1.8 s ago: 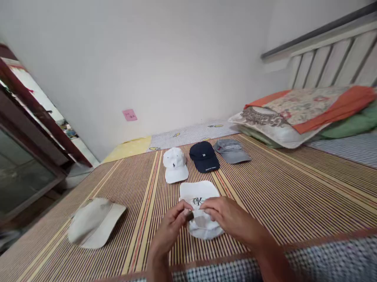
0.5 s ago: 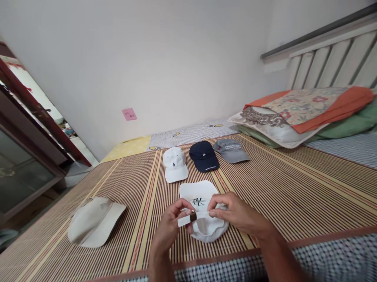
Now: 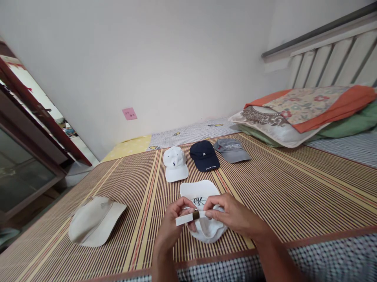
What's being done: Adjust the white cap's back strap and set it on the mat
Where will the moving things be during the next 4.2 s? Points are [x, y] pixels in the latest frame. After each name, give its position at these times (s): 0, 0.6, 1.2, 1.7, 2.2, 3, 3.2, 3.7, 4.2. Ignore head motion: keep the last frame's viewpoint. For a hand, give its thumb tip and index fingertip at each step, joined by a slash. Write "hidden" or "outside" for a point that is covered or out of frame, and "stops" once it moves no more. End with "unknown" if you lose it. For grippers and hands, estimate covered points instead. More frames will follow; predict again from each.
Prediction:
left hand: [196, 206]/[195, 211] [197, 206]/[195, 212] [190, 199]/[196, 211] [193, 207]/[187, 205] [187, 208]/[186, 209] [196, 208]/[189, 211] [192, 206]/[188, 207] [175, 209]/[181, 199] [179, 205]/[183, 201]
right hand: [207, 213]/[206, 218] [203, 214]/[204, 219] [201, 213]/[205, 218] [203, 206]/[204, 213] [218, 206]/[218, 210] [197, 213]/[198, 218] [202, 201]/[199, 203] [228, 197]/[216, 199] [219, 201]/[215, 203]

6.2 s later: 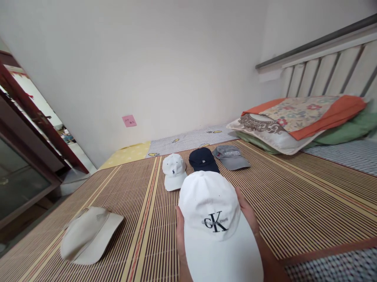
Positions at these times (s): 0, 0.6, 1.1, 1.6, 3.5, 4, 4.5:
white CK baseball cap: [216, 222] [211, 226] [211, 228] [212, 227] [208, 222] [214, 230] [224, 225]
left hand: [182, 207]/[209, 192] [175, 207]/[198, 193] stops
right hand: [213, 202]/[204, 194] [230, 187]/[209, 185] [240, 191]/[212, 186] [222, 200]/[210, 193] [226, 192]/[206, 192] [241, 206]/[234, 214] [246, 190]/[223, 187]

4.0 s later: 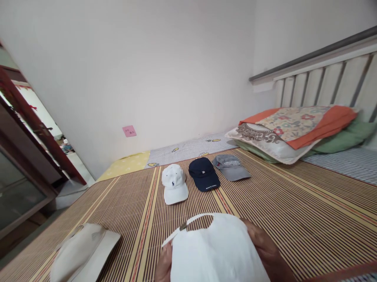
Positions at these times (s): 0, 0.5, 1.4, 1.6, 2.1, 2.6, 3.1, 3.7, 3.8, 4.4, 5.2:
white CK baseball cap: [216, 252] [226, 245] [215, 235] [210, 234] [187, 230] [189, 224] [238, 192] [246, 195] [245, 195] [224, 212] [247, 201]
right hand: [243, 225]/[237, 232] [247, 206]/[224, 202] [231, 197]/[211, 195] [224, 199]/[206, 198] [218, 233]/[206, 221] [222, 239]/[210, 222] [264, 209]/[260, 197] [269, 210]/[269, 202] [269, 211]/[269, 204] [254, 220]/[248, 211] [275, 214]/[274, 208]

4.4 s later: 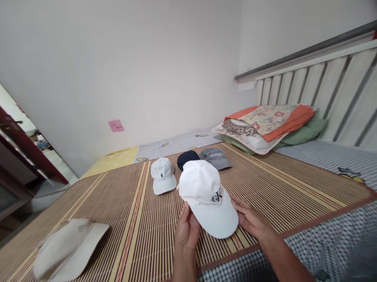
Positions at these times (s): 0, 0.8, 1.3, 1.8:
white CK baseball cap: [207, 197] [228, 187] [236, 193] [234, 192]
left hand: [188, 201]/[190, 193] [193, 209]/[197, 206] [194, 210]/[197, 208] [196, 212]/[199, 211]
right hand: [231, 201]/[227, 194] [249, 195]/[248, 191] [259, 201]/[259, 200] [262, 201]/[260, 200]

